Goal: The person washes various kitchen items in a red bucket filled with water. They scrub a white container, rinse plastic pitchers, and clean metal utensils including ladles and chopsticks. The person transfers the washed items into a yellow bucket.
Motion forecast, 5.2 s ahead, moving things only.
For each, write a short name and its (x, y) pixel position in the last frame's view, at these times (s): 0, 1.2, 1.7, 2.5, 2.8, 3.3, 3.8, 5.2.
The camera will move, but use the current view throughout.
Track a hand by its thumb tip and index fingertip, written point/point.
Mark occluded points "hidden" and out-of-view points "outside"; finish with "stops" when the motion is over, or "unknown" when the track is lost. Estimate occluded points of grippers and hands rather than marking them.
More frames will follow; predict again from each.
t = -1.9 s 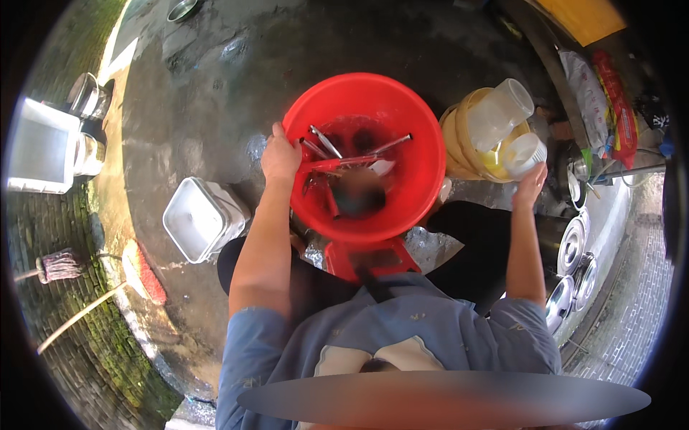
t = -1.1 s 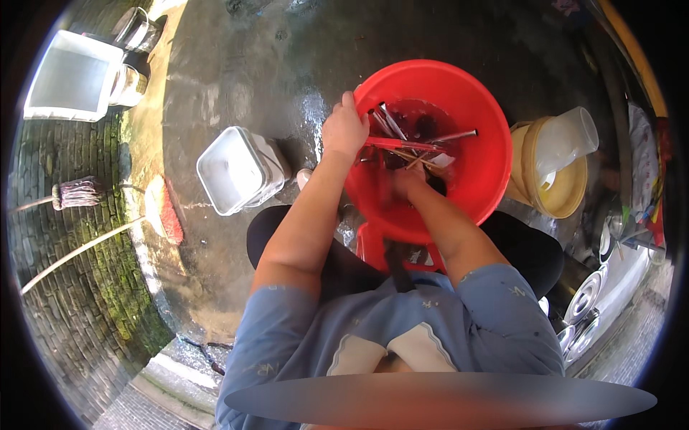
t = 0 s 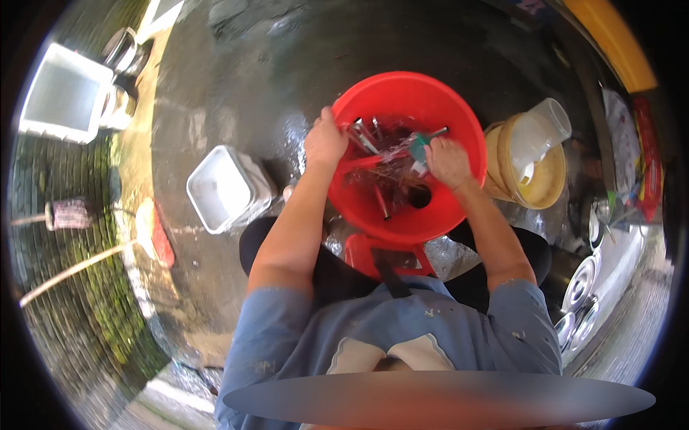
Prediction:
green plastic lid: (420, 148) (530, 175) (530, 175) (530, 175) (530, 175) (530, 175) (530, 175) hidden
round white lid: hidden hidden hidden (434, 153) (545, 182) (540, 173) stops
white slotted plastic container: hidden (413, 178) (433, 171) (428, 172) (428, 172) (422, 174) (428, 177) (444, 143)
red-handled metal tongs: (372, 161) (372, 161) (362, 152) (347, 138) (370, 129) (374, 144) stops
left hand: (347, 128)/(328, 110) (344, 131)/(325, 113) (406, 163)/(414, 139) (396, 144)/(401, 138) (383, 148)/(390, 142) (344, 130)/(327, 96) (355, 130)/(332, 100) (368, 160)/(366, 158)
right hand: (440, 143)/(446, 146) (407, 161)/(407, 164) (437, 163)/(437, 159) (446, 162)/(463, 136) (546, 181)/(569, 181) (428, 155)/(438, 148) (421, 164)/(429, 149) (444, 142)/(459, 130)

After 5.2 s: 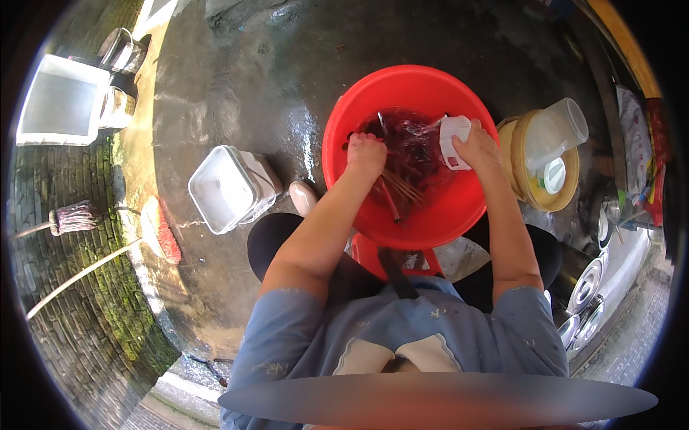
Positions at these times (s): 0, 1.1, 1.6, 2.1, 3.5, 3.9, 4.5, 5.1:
white slotted plastic container: (455, 143) (429, 128) (525, 173) hidden hidden hidden (532, 182) (532, 182)
yellow-green plastic container: hidden hidden hidden hidden (432, 153) (472, 114) (567, 183) (552, 181)
left hand: (375, 157)/(373, 154) (398, 160)/(392, 139) (368, 129)/(368, 104) (343, 121)/(319, 111) (392, 151)/(391, 141) (400, 151)/(406, 141) (391, 161)/(390, 136) (343, 109)/(345, 106)
right hand: (455, 139)/(471, 127) (437, 155)/(459, 127) (521, 194)/(540, 188) (525, 181)/(529, 174) (446, 147)/(455, 132) (470, 149)/(494, 111) (553, 191)/(581, 187) (417, 127)/(415, 116)

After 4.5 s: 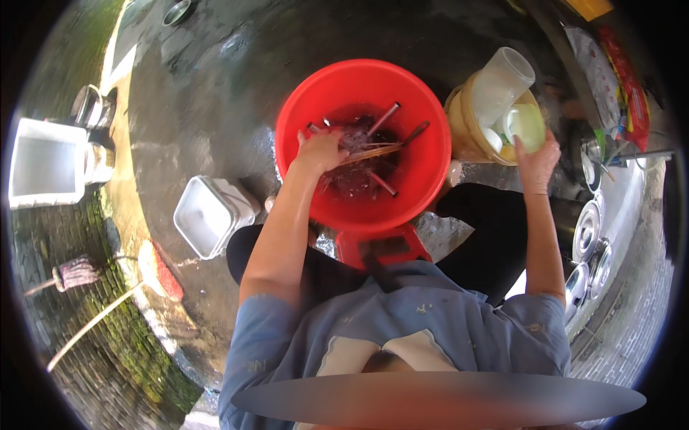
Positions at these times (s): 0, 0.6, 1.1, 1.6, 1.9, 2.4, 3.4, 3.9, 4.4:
yellow-green plastic container: (524, 127) (511, 132) stops
red-handled metal tongs: (326, 144) (326, 144) (326, 144) (343, 167) (315, 133) (258, 151) (269, 146) (290, 141) hidden
large steel ladle: hidden hidden hidden hidden hidden hidden (388, 142) (289, 108) (262, 136)
left hand: (343, 154)/(339, 133) (280, 117)/(284, 114) (282, 117)/(285, 115) (289, 113)/(291, 112) (306, 108)/(331, 125) (256, 105)/(272, 118) (265, 110)/(271, 110) (283, 105)/(290, 102) (232, 106)/(237, 117)
right hand: (512, 140)/(541, 127) (363, 118)/(359, 109) (357, 120)/(365, 126) (370, 153)/(364, 149) (343, 116)/(326, 110) (330, 116)/(318, 103) (450, 148)/(436, 137) (330, 159)/(331, 139) (341, 162)/(341, 163)

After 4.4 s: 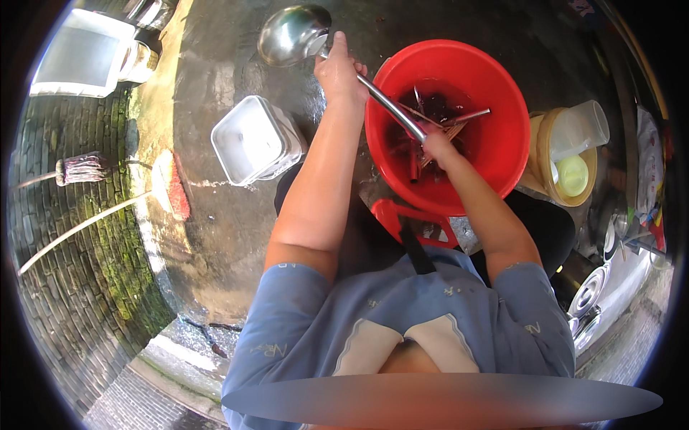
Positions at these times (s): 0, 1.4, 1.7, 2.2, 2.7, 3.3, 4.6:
red-handled metal tongs: hidden (408, 119) (414, 125) hidden hidden (399, 88) (389, 93)
large steel ladle: (361, 78) (395, 79) (405, 82) (427, 97) (410, 85) (363, 85) (360, 87)
steel ladle with dark bowl: hidden (447, 137) (457, 133) (478, 87) (417, 89) (363, 75) (366, 78)
bunch of wooden chopsticks: (450, 134) (450, 134) (450, 134) (450, 134) hidden hidden (451, 117)
left hand: (340, 35)/(339, 49) (409, 60)/(406, 64) (422, 62)/(415, 66) (438, 75)/(435, 79) (421, 55)/(421, 67) (342, 43)/(346, 48) (361, 49)/(363, 52)
right hand: (415, 134)/(412, 135) (441, 162)/(442, 159) (455, 161)/(455, 155) (479, 161)/(484, 139) (434, 148)/(445, 112) (440, 89)/(435, 85) (448, 118)/(447, 116)

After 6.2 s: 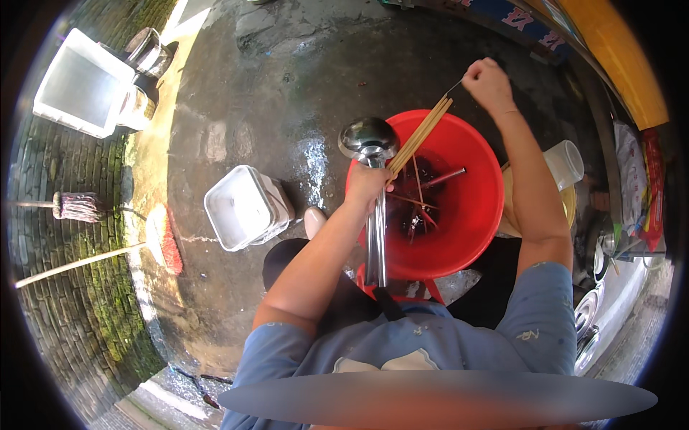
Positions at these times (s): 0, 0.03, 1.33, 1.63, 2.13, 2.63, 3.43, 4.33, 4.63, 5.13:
red-handled metal tongs: (376, 215) (375, 214) (371, 207) (369, 212) (373, 212) (379, 212) (362, 183) (342, 164) (350, 163) (346, 167)
large steel ladle: (371, 193) (371, 193) (354, 187) (354, 192) (360, 191) (365, 188) (345, 171) (315, 168) (323, 164) (319, 169)
steel ladle with dark bowl: (379, 193) (378, 193) (366, 185) (367, 190) (371, 190) (376, 188) (353, 162) (324, 148) (334, 145) (329, 147)
bunch of wooden chopsticks: (418, 138) (418, 137) (446, 171) (441, 188) (447, 186) (418, 202) (390, 180) (372, 161) (381, 164) (377, 168)
left hand: (391, 171)/(389, 166) (390, 171)/(389, 165) (360, 145)/(364, 144) (363, 148)/(367, 147) (369, 149)/(374, 147) (375, 145)/(379, 143) (315, 120)/(318, 125) (271, 129)/(273, 135) (284, 122)/(283, 129) (282, 122)/(281, 130)
right hand: (468, 75)/(471, 75) (471, 69)/(473, 70) (448, 152)/(443, 153) (438, 173)/(433, 175) (440, 174)/(435, 172) (390, 178)/(386, 179) (368, 161)/(355, 158) (414, 203)/(422, 196) (391, 203)/(392, 206) (445, 198)/(451, 205)

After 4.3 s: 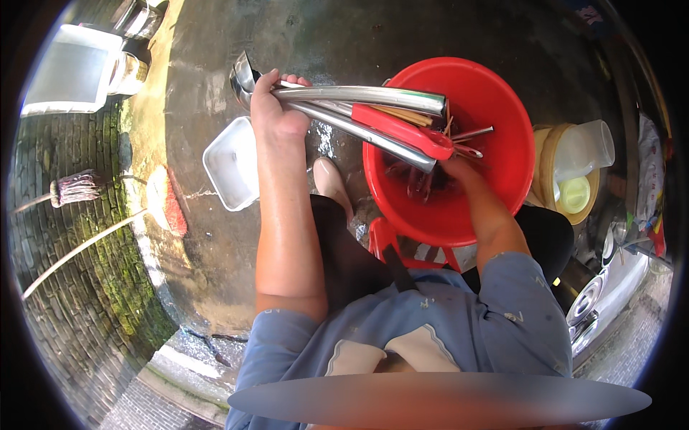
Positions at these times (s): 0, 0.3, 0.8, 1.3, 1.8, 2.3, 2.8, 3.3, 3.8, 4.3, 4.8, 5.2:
red-handled metal tongs: (361, 113) (371, 112) (366, 117) (358, 118) (347, 123) (348, 121) (354, 130) (377, 161) (408, 165) (406, 166) (422, 178) (395, 168)
large steel ladle: (328, 117) (338, 112) (333, 118) (327, 119) (316, 122) (319, 121) (324, 124) (347, 131) (385, 131) (381, 129) (397, 137) (376, 132)
steel ladle with dark bowl: (339, 94) (351, 91) (346, 93) (332, 93) (326, 99) (327, 98) (338, 101) (369, 119) (405, 126) (407, 122) (411, 132) (385, 143)
bunch of wooden chopsticks: (396, 112) (408, 116) (403, 120) (393, 123) (381, 129) (383, 127) (386, 138) (399, 175) (427, 181) (424, 187) (445, 205) hidden
single wooden chopstick: hidden hidden (526, 164) (553, 224) hidden hidden hidden hidden hidden hidden hidden hidden
dark ladle with thin handle: hidden hidden (471, 161) (479, 129) hidden hidden hidden (441, 156) (460, 111) (470, 92) (429, 92) (407, 93)
left hand: (274, 73)/(276, 80) (290, 64)/(289, 73) (287, 64)/(286, 73) (281, 66)/(279, 76) (275, 68)/(277, 74) (275, 69)/(278, 75) (284, 65)/(286, 72) (336, 62)/(336, 71) (388, 77)/(394, 77) (384, 76)/(380, 72) (400, 84)/(409, 73) (371, 87)/(391, 68)
right hand: (432, 156)/(440, 149) (408, 155)/(409, 158) (474, 160)/(480, 169) (483, 175)/(484, 175) (447, 145)/(451, 146) (437, 154)/(440, 157) (416, 170)/(416, 176) (440, 176)/(439, 184) (474, 179)/(478, 172) (490, 153)/(495, 140) (457, 159)/(453, 131) (457, 174)/(444, 137)

